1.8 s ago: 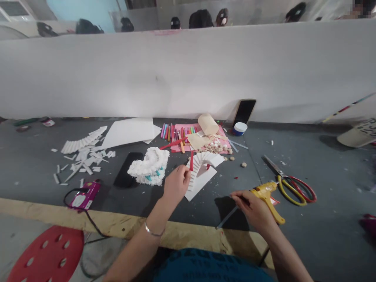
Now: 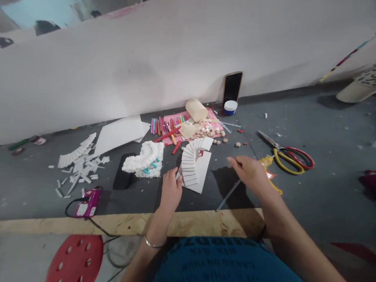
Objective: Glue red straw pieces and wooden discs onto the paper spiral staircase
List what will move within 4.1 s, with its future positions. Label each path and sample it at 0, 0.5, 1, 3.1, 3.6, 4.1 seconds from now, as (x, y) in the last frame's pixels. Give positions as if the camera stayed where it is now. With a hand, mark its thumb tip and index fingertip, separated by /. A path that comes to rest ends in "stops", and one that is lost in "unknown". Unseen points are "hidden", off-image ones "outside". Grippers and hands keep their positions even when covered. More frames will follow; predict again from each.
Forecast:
fluffy white staircase model: (145, 161) (145, 161) hidden (156, 157) (151, 150) (152, 151)
left hand: (179, 176)/(179, 169) (182, 182)/(184, 176) unknown
right hand: (229, 160)/(232, 168) (214, 178)/(211, 169) (216, 177)/(215, 167) unknown

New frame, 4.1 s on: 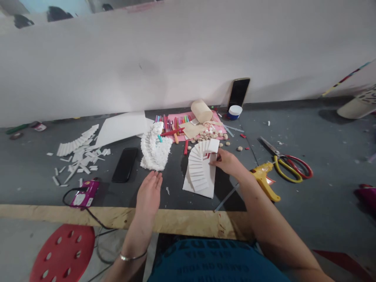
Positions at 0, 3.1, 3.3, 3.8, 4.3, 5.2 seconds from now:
paper spiral staircase on base: (201, 167) (200, 173) (201, 172) (201, 172) (201, 172) (204, 176)
left hand: (155, 177)/(156, 173) (150, 155)/(149, 151) (181, 175)/(181, 176) (182, 168)/(184, 170) (186, 167)/(188, 164) (188, 172)/(190, 169)
right hand: (212, 163)/(211, 155) (212, 166)/(212, 156) (232, 163)/(230, 158) (261, 184)/(269, 172) (273, 189)/(279, 187) (206, 196)/(210, 180)

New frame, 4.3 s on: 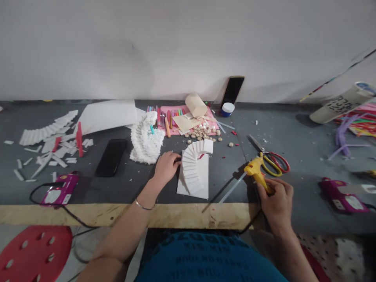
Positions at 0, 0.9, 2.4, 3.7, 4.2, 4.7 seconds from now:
tiny red straw scrap: (234, 133) (234, 133) (234, 133) (234, 133) (229, 132) (122, 165)
left hand: (179, 162)/(181, 158) (181, 166)/(182, 164) (40, 185)/(62, 179) (190, 197)/(195, 191) (192, 200)/(195, 194) (195, 208)/(194, 201)
right hand: (260, 182)/(264, 180) (197, 190)/(202, 174) (246, 165)/(241, 162) (234, 141)/(235, 137) (227, 129)/(229, 124) (123, 163)/(123, 161)

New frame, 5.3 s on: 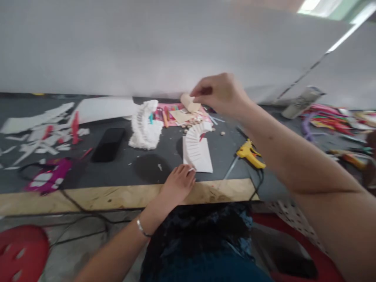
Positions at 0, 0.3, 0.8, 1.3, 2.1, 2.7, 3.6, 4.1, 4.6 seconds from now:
yellow hot glue gun: (248, 153) (248, 153) (248, 153) (248, 153) (248, 153) (248, 152) (247, 154) (251, 148) (258, 140)
small beige wooden disc: (223, 133) (223, 133) (223, 133) (220, 131) (210, 178) (202, 176) (192, 174) stops
left hand: (194, 179)/(196, 173) (192, 177)/(195, 171) (188, 175)/(190, 173) (183, 166)/(187, 169) (213, 178)/(213, 177) (190, 171)/(193, 177) (194, 174)/(194, 172) stops
right hand: (195, 99)/(192, 96) (264, 131)/(263, 129) (230, 121)/(227, 122) (221, 132)/(220, 131) (217, 167)/(212, 161) (251, 164)/(254, 158) (245, 159)/(249, 157) unknown

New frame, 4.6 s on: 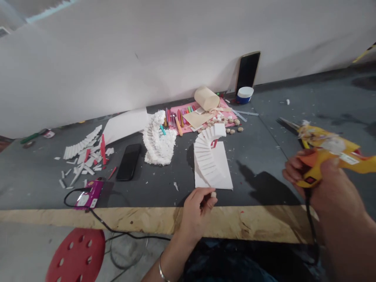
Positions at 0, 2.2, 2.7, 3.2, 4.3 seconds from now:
yellow hot glue gun: (326, 150) (256, 211) (262, 218) (264, 228) (256, 230)
small beige wooden disc: (213, 194) (207, 182) (209, 187) stops
left hand: (215, 197)/(216, 191) (210, 184)/(207, 180) (213, 190)/(209, 185) (214, 193)/(213, 187) (211, 190)/(213, 184)
right hand: (320, 151)/(298, 158) (253, 222)/(239, 217) (259, 225)/(242, 226) (255, 229)/(255, 236) (248, 231)/(254, 239)

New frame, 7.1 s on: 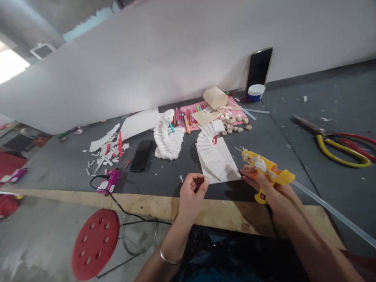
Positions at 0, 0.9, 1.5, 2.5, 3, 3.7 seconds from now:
yellow hot glue gun: (266, 170) (258, 172) (246, 171) stops
right hand: (254, 172)/(245, 167) (248, 174)/(241, 169) (239, 175)/(231, 173) (237, 178)/(230, 173) (236, 176)/(230, 172) (239, 175)/(229, 172)

